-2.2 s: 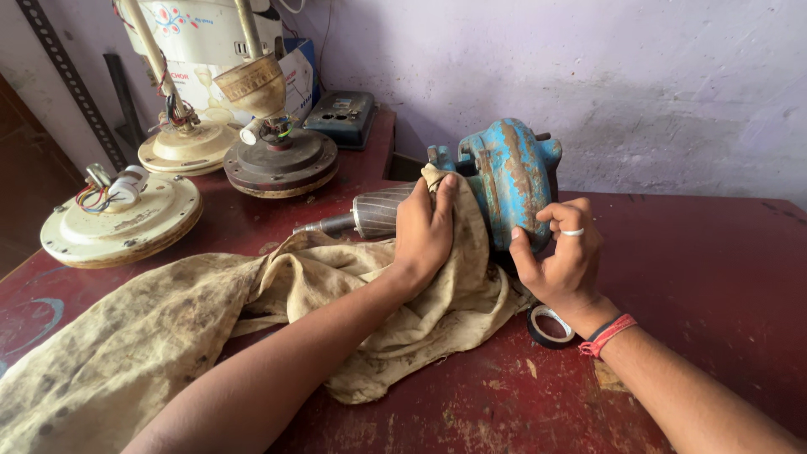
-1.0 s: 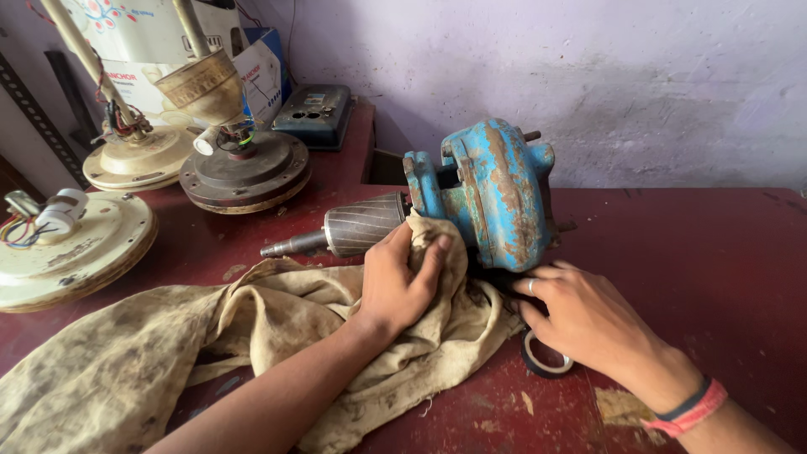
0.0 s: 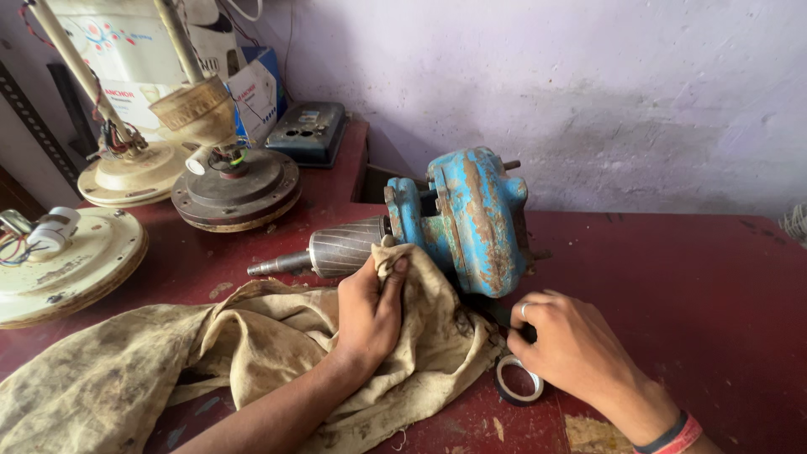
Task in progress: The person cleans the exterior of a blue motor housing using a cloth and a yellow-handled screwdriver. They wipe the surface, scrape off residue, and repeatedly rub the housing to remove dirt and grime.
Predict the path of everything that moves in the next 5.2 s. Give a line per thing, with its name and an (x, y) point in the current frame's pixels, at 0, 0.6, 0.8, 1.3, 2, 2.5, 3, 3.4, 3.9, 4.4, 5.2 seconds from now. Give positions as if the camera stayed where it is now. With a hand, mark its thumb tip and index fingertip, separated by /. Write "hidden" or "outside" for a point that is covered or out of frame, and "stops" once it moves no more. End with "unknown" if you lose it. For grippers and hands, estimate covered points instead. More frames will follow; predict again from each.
stained beige cloth: (258, 351) (214, 368) (208, 376) (232, 407) (266, 389) (213, 374) (209, 391) (187, 391) (191, 382) (207, 392) (212, 375)
green sandpaper strip: (502, 317) (501, 319) (502, 319) (501, 319) (502, 323) (506, 318) (515, 329) stops
left hand: (404, 261)/(411, 259) (403, 259)/(406, 263) (403, 254)/(401, 253) (338, 339)/(346, 329) (386, 220)/(378, 229) (404, 250)/(398, 268) (383, 286)/(390, 302) (345, 235)/(342, 240) (386, 259)/(379, 234) (388, 268)/(375, 251) (365, 252)/(390, 237)
right hand: (509, 335)/(515, 320) (510, 337)/(522, 323) (509, 334)/(520, 321) (514, 337)/(515, 331) (514, 339)/(513, 325) (505, 329)/(506, 315) (413, 435)/(421, 374) outside outside outside outside

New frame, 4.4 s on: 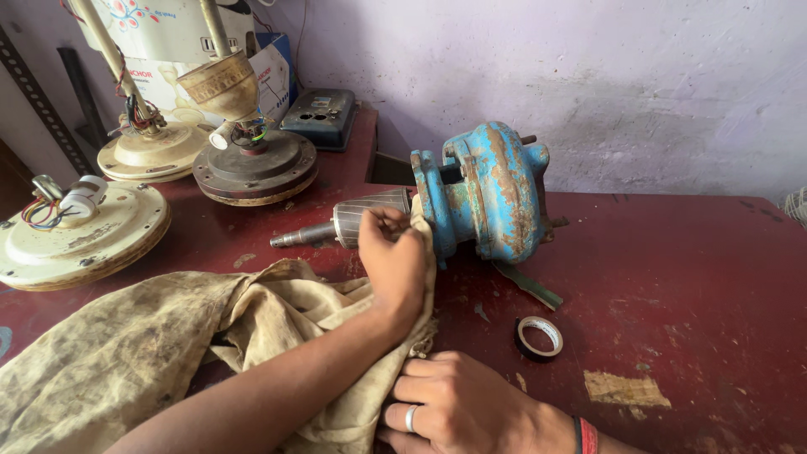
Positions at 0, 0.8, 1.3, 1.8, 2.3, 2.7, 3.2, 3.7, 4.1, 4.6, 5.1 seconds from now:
stained beige cloth: (252, 328) (255, 314) (250, 318) (248, 326) (250, 336) (246, 321) (248, 327) (200, 356) (181, 349) stops
green sandpaper strip: (530, 285) (530, 285) (530, 285) (530, 285) (530, 285) (527, 275) (523, 280) (517, 280) (516, 282) (500, 295) (493, 252)
left hand: (413, 228)/(401, 212) (392, 212)/(415, 200) (419, 195)/(431, 195) (431, 221)/(428, 216) (429, 226)/(416, 220) (420, 190)/(423, 202) (414, 193)/(421, 200) (381, 353)/(391, 340) (432, 186)/(414, 143) (447, 219)/(414, 151) (507, 261)/(482, 248)
right hand: (394, 442)/(416, 430) (403, 407)/(409, 397) (416, 390)/(422, 381) (574, 244)/(577, 249) (545, 256)/(551, 251) (524, 283)/(534, 275) (522, 293)/(525, 276) (522, 295)/(527, 284) (521, 297)/(524, 287) (505, 308)/(521, 300) (500, 270)/(507, 260)

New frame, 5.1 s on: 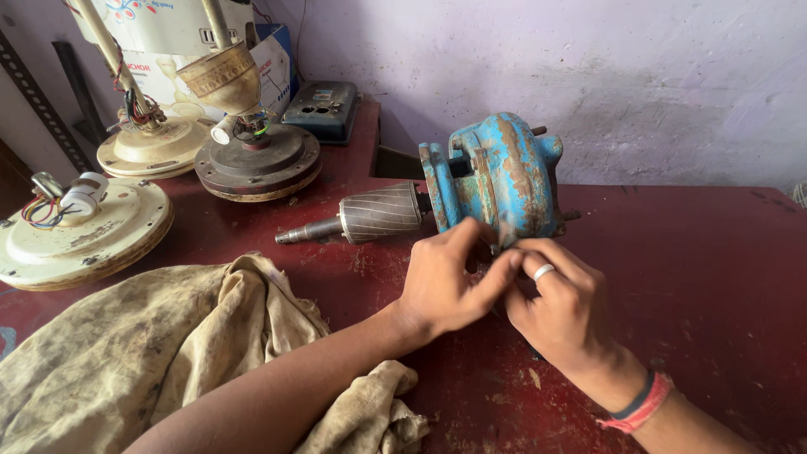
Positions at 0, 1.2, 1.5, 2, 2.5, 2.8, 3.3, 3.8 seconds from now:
green sandpaper strip: (501, 248) (426, 199) (426, 191) (427, 177) (445, 199) (437, 196) (431, 181) (423, 183)
left hand: (514, 257)/(488, 245) (417, 179)/(431, 204) (439, 191)/(434, 219) (434, 180)/(436, 219) (446, 184)/(437, 211) (437, 183)/(436, 202) (434, 184)/(437, 222) (420, 174)/(432, 197)
right hand: (506, 267)/(514, 257) (470, 285)/(471, 275) (469, 287)/(473, 277) (469, 290)/(473, 280) (470, 293)/(475, 281) (468, 293)/(473, 283) (466, 297)/(471, 291) (462, 298)/(467, 292)

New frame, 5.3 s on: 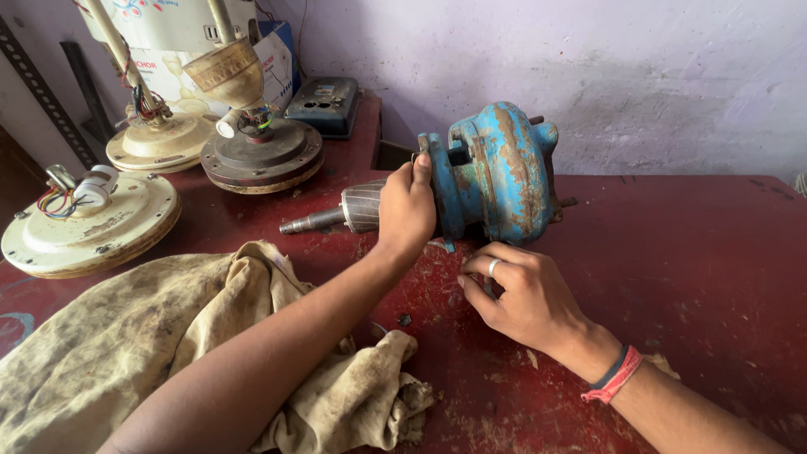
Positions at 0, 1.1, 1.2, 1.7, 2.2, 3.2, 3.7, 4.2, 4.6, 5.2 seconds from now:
green sandpaper strip: (421, 151) (439, 189) (436, 189) (432, 167) (443, 197) (443, 191) (456, 216) (452, 207) (455, 213) (458, 215)
left hand: (432, 167)/(437, 200) (439, 177)/(436, 196) (438, 179)/(442, 201) (440, 174)/(443, 215) (438, 171)/(445, 195) (443, 173)/(440, 220) (451, 176)/(443, 199) (444, 179)/(445, 228) (448, 187)/(446, 219) (453, 190)/(442, 235)

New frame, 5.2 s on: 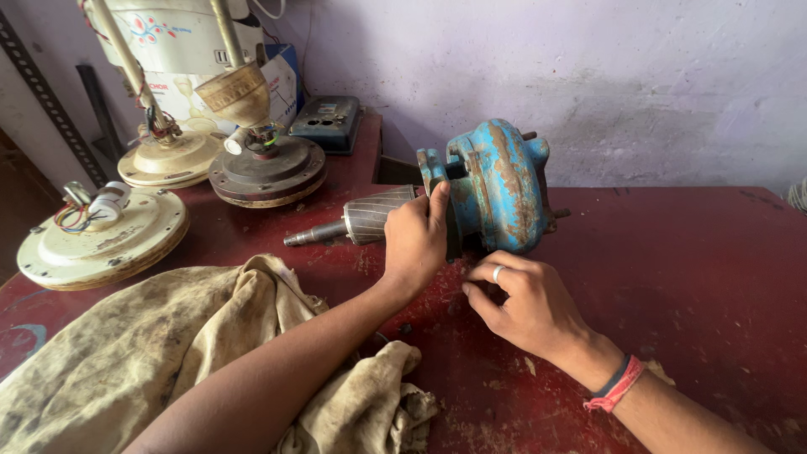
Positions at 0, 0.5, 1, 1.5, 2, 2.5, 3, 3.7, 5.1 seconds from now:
blue motor housing with rotor shaft: (489, 189) (489, 189) (489, 189) (489, 189) (489, 189) (489, 189) (489, 189) (474, 191) (471, 184)
green sandpaper strip: (451, 224) (448, 220) (454, 229) (460, 270) (455, 272) (438, 326) (425, 333) (547, 202) (499, 170)
left hand: (445, 200)/(436, 244) (438, 190)/(432, 218) (448, 198)/(436, 243) (432, 198)/(421, 197) (418, 216)/(426, 220) (412, 224)/(422, 223) (405, 205)/(401, 189) (409, 207)/(402, 185) (412, 205)/(408, 185)
right hand: (468, 287)/(472, 281) (468, 286)/(472, 277) (469, 287)/(473, 280) (471, 281)/(477, 266) (464, 295)/(471, 270) (451, 330)/(442, 306) (448, 332)/(428, 319) (540, 212)/(525, 198) (490, 227)/(514, 169)

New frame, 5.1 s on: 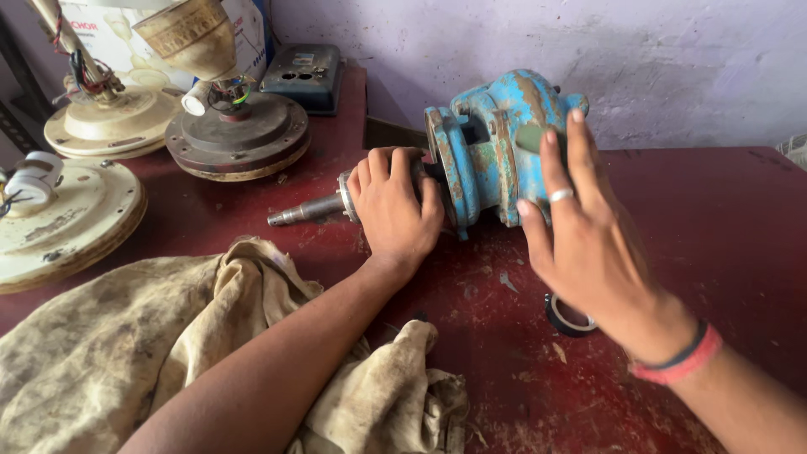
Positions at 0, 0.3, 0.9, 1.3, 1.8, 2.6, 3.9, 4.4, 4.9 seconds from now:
green sandpaper strip: (535, 137) (554, 157) (530, 95) (536, 117) (544, 145) hidden hidden (534, 119) (526, 96)
right hand: (520, 205)/(553, 136) (548, 203)/(553, 151) (533, 106)/(530, 77) (535, 184)/(524, 163) (552, 167)/(539, 160) (464, 78)/(512, 59) (514, 63)/(511, 103) (522, 84)/(497, 88) (511, 68)/(509, 64)

